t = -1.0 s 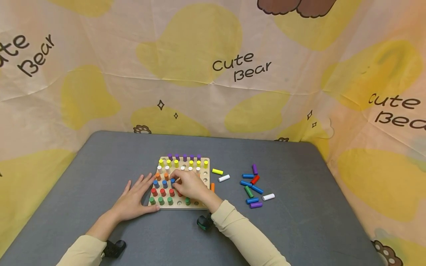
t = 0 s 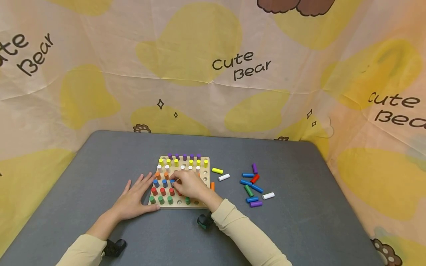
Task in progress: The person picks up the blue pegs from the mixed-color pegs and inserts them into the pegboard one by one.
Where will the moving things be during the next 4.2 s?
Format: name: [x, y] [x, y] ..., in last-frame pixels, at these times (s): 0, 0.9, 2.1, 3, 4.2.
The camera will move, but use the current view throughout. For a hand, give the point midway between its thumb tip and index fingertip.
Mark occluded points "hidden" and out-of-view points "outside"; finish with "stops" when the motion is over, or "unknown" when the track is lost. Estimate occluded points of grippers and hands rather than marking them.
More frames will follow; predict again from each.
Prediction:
right hand: [168, 182] [172, 181] [210, 175] [242, 186] [249, 199]

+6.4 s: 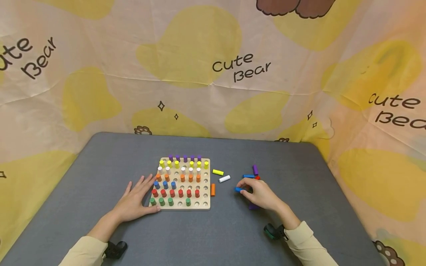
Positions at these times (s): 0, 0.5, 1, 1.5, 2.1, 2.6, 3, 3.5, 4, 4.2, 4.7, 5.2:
blue peg: [238, 190] [232, 185] [224, 180] [216, 178] [204, 178] [193, 178] [187, 181] [182, 182] stops
right hand: [236, 191] [227, 185] [220, 181] [212, 180] [200, 180] [188, 180] [182, 182] [178, 183] [178, 184] [178, 184] [178, 183] [188, 177]

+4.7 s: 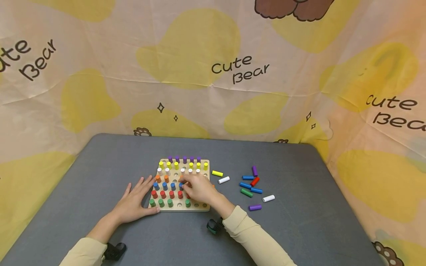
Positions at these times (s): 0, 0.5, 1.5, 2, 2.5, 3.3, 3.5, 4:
right hand: [178, 184] [188, 179] [229, 175] [246, 179] [253, 186] [252, 192] stops

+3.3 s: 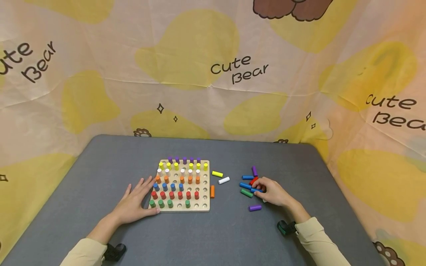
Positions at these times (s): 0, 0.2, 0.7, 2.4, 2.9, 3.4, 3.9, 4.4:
blue peg: [256, 191] [256, 191] [257, 189] [228, 175] [218, 174] [205, 177] [195, 181] [190, 184]
right hand: [251, 192] [252, 192] [252, 190] [224, 176] [213, 176] [201, 179] [190, 183] [186, 186]

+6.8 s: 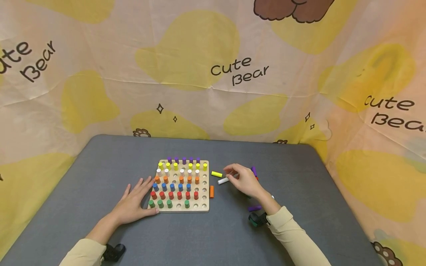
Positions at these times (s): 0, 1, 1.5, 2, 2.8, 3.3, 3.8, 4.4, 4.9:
blue peg: [246, 187] [246, 187] [244, 184] [242, 185] [241, 185] [241, 181] [233, 178] [219, 180] [211, 181]
right hand: [223, 174] [241, 182] [240, 184] [239, 186] [238, 186] [237, 182] [229, 179] [216, 180] [207, 182]

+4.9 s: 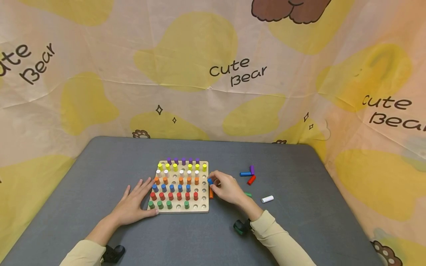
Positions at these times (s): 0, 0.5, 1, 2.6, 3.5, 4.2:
blue peg: [210, 181] [204, 183] [200, 184] [197, 189] stops
right hand: [206, 182] [201, 184] [197, 186] [195, 186] [216, 171] [234, 168]

